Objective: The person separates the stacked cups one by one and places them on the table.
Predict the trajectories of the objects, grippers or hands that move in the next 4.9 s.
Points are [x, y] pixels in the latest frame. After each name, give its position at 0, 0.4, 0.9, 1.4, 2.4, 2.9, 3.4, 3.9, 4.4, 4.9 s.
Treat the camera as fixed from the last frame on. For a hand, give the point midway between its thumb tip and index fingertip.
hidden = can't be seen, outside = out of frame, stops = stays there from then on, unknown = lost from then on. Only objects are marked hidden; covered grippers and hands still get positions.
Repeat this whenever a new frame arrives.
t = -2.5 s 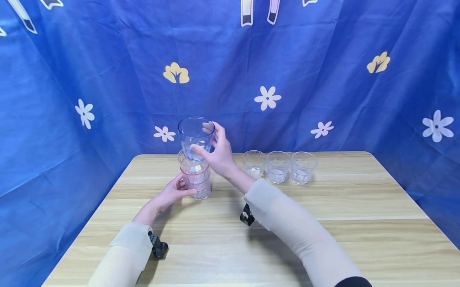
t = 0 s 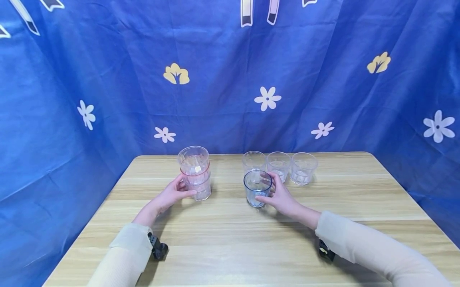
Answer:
clear cup: [194, 162] [194, 162] [194, 162] [194, 162] [194, 162] [193, 161] [193, 161] [193, 161] [194, 160] [199, 150]
right hand: [249, 186] [250, 184] [252, 176] [228, 157] [191, 159] [183, 161] [183, 160] [184, 160] [183, 158] [189, 147]

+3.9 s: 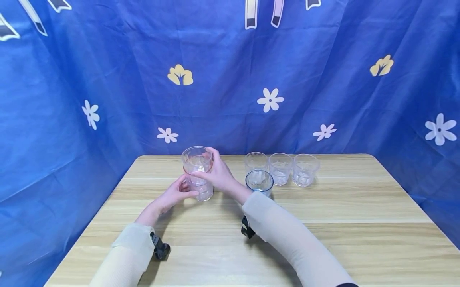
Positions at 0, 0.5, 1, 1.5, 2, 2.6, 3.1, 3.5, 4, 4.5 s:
clear cup: [197, 162] [198, 160] [203, 150] [217, 146] [246, 145] [284, 154] [296, 172] [294, 182] [288, 190] [288, 190]
right hand: [187, 160] [187, 159] [193, 148] [208, 142] [237, 141] [275, 150] [286, 170] [286, 180] [280, 187] [279, 186]

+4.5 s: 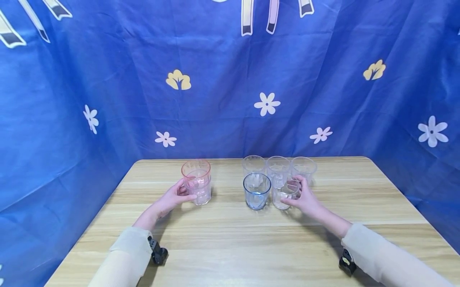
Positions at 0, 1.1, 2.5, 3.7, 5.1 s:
pink tinted cup: [196, 175] [196, 175] [196, 175] [196, 176] [205, 159]
right hand: [277, 189] [248, 164] [191, 169] [188, 170] [198, 153]

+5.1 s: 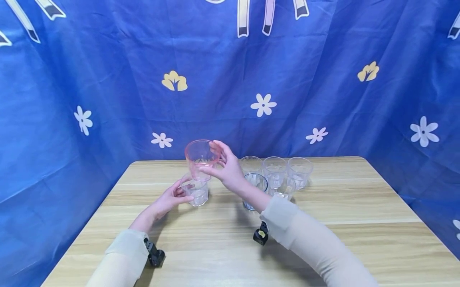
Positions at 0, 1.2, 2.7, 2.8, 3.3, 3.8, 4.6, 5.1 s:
pink tinted cup: [203, 160] [294, 165] [313, 196] [311, 195] stops
clear cup: [195, 191] [195, 190] [196, 190] [196, 190] [196, 190] [196, 190] [206, 193] [231, 213]
left hand: [178, 188] [178, 189] [179, 190] [179, 190] [179, 190] [178, 190] [190, 194] [214, 212]
right hand: [195, 154] [289, 163] [306, 190] [305, 189] [302, 189] unknown

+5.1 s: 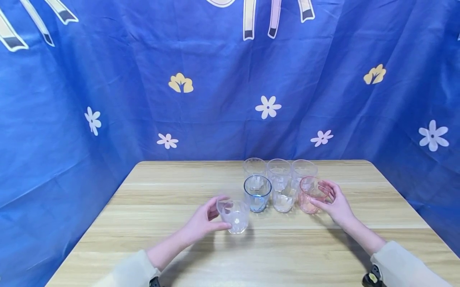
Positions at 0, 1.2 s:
clear cup: [234, 213] [260, 222]
left hand: [218, 211] [244, 223]

